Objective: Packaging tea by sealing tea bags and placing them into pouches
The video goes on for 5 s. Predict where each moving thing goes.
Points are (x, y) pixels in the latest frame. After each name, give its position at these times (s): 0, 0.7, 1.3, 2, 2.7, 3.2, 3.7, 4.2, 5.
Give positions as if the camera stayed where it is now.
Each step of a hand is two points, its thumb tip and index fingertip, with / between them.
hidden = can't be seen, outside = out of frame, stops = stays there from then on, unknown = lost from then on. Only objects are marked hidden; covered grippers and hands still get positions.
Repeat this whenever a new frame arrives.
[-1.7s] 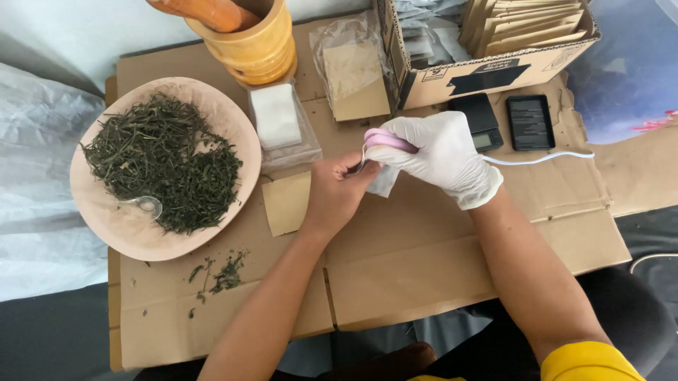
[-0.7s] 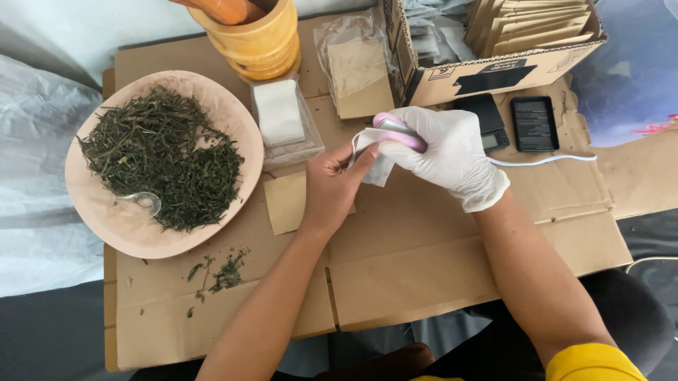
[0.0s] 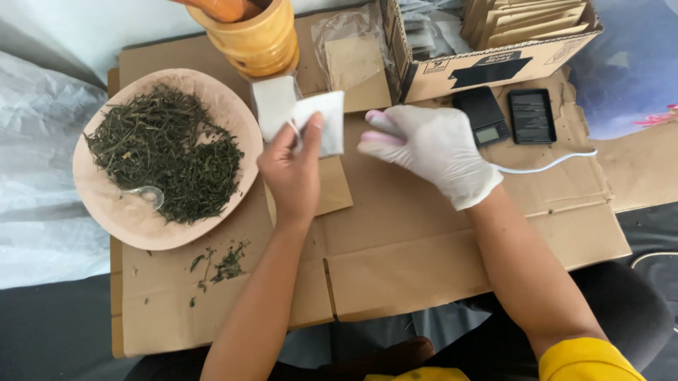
pink mini heat sealer: (390, 129) (407, 155) stops
white filled tea bag: (320, 124) (347, 143) (374, 120) (388, 92) (387, 99) (378, 112) (374, 113) (376, 112) (392, 103)
brown kraft paper pouch: (316, 187) (316, 187) (339, 187) (346, 139) (344, 128) (333, 121) (335, 121) (339, 122) (346, 125)
left hand: (314, 124)/(324, 132) (353, 142)/(342, 112) (351, 221)/(329, 154) (364, 159)/(332, 101) (375, 161)/(336, 93) (369, 152)/(322, 84) (372, 153)/(324, 83) (374, 158)/(329, 86) (374, 161)/(334, 90)
right hand: (358, 143)/(385, 123) (343, 148)/(346, 130) (367, 108)/(368, 104) (410, 86)/(409, 95) (413, 88)/(408, 97) (402, 98)/(399, 106) (394, 98)/(392, 109) (393, 103)/(391, 111) (380, 111)/(386, 127)

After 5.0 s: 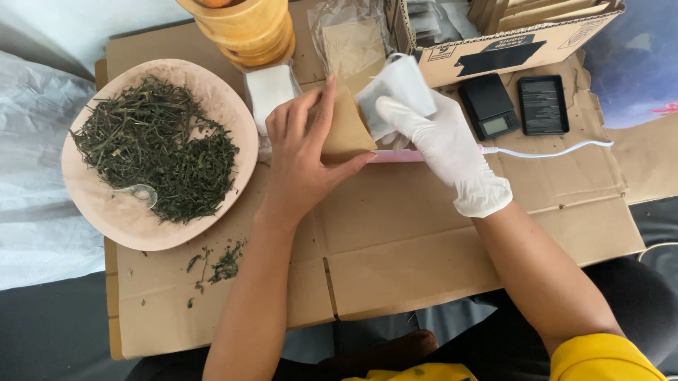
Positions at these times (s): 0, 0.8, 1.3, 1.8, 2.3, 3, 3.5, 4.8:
white filled tea bag: (394, 95) (392, 103) (387, 102) (370, 114) (373, 118) hidden hidden hidden
brown kraft paper pouch: (342, 127) (345, 128) (347, 128) (347, 128) (353, 134) (362, 133) (342, 122) (356, 135)
left hand: (375, 158)/(332, 82) (380, 153)/(333, 82) (381, 155)/(335, 83) (378, 154)/(335, 84) (384, 160)/(348, 92) (387, 150)/(365, 90) (369, 133)/(328, 73) (385, 151)/(343, 87)
right hand: (381, 105)/(388, 121) (373, 118)/(368, 112) (384, 112)/(407, 122) (373, 113)/(378, 133) (369, 105)/(348, 137) (416, 86)/(382, 94) (402, 89)/(390, 107) (396, 133)/(366, 127)

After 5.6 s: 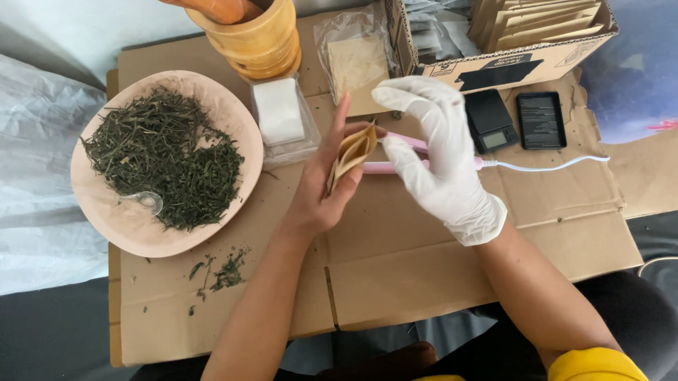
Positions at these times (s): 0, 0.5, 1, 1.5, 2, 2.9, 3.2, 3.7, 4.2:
brown kraft paper pouch: (354, 155) (352, 165) (355, 172) (356, 172) (355, 175) (350, 170) (361, 170) (364, 173) (370, 190)
left hand: (362, 164)/(348, 97) (380, 180)/(352, 104) (388, 188)/(358, 112) (386, 183)/(357, 114) (381, 189)/(361, 129) (361, 164)/(374, 151) (351, 149)/(356, 141) (346, 147)/(344, 165) (358, 152)/(359, 137)
right hand: (390, 137)/(383, 94) (369, 199)/(353, 154) (368, 202)/(368, 160) (369, 209)/(376, 168) (359, 209)/(372, 177) (370, 160)/(368, 141) (380, 143)/(382, 144) (374, 148)/(381, 127) (382, 156)/(390, 133)

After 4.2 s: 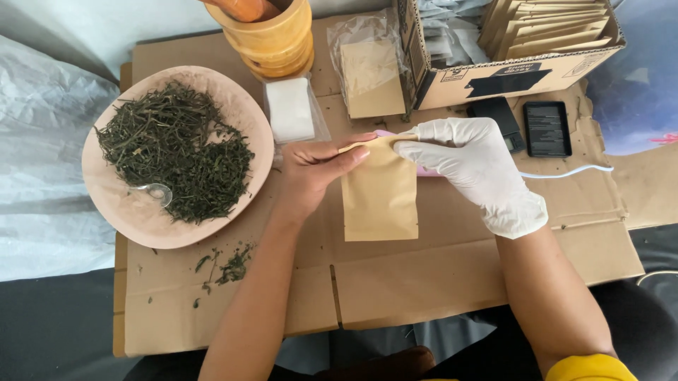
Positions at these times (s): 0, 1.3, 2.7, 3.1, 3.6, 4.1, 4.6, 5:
brown kraft paper pouch: (379, 189) (386, 205) (387, 178) (385, 183) (378, 186) (371, 184) (378, 183) (374, 178)
left hand: (370, 152)/(371, 137) (358, 152)/(363, 140) (373, 146)/(375, 136) (369, 153)/(372, 147) (372, 152)/(373, 147) (366, 146)/(367, 143) (364, 144)/(360, 146) (360, 142)/(355, 139)
right hand: (393, 157)/(401, 134) (404, 158)/(392, 138) (386, 150)/(391, 138) (387, 149)/(394, 136) (386, 148)/(390, 136) (378, 142)/(373, 124) (380, 146)/(382, 139) (373, 147)/(377, 140)

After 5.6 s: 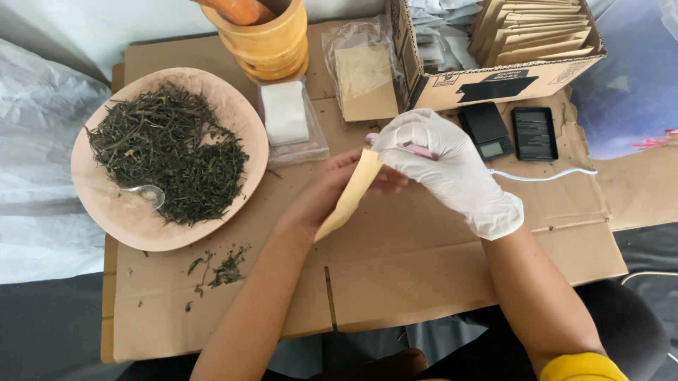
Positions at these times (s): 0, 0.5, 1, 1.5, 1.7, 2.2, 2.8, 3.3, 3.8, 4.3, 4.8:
pink mini heat sealer: (415, 159) (415, 159) (415, 159) (396, 148) (402, 142) (422, 164) (421, 163) (418, 160) (428, 158) stops
brown kraft paper pouch: (351, 194) (356, 185) (330, 162) (328, 152) (358, 174) (382, 190) (381, 195) (374, 191) (358, 182) (350, 180) (356, 172)
left hand: (376, 161)/(391, 157) (356, 144)/(354, 139) (316, 125)/(312, 126) (308, 116)/(301, 107) (347, 138)/(339, 128) (365, 147)/(369, 148) (363, 152)/(368, 159) (353, 147)/(360, 152) (335, 141)/(341, 142) (324, 138)/(330, 143) (348, 142)/(343, 134)
right hand: (379, 154)/(376, 143) (379, 151)/(382, 145) (377, 146)/(381, 121) (380, 154)/(384, 131) (397, 117)/(382, 112) (383, 131)/(402, 159) (389, 133)/(399, 160) (390, 132)/(401, 161) (403, 125)/(411, 158) (406, 125)/(414, 160) (413, 120)/(419, 155)

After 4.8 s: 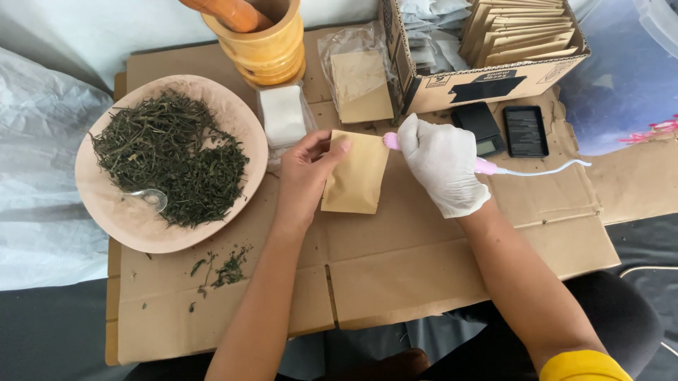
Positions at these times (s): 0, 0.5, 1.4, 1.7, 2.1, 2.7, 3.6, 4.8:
pink mini heat sealer: (428, 151) (427, 150) (435, 146) (423, 154) (424, 156) (419, 161) (422, 160) (417, 165)
brown kraft paper pouch: (355, 173) (357, 170) (353, 124) (337, 116) (349, 111) (332, 121) (335, 124) (340, 128)
left hand: (347, 143)/(342, 135) (366, 151)/(359, 139) (344, 155)/(342, 138) (353, 144)/(348, 135) (367, 150)/(364, 137) (368, 152)/(369, 154) (368, 155)/(370, 169) (375, 164)/(375, 172)
right hand: (409, 120)/(416, 155) (414, 120)/(417, 151) (420, 110)/(420, 141) (404, 124)/(409, 151) (410, 121)/(413, 153) (394, 131)/(405, 164) (390, 129)/(397, 162) (388, 130)/(399, 165)

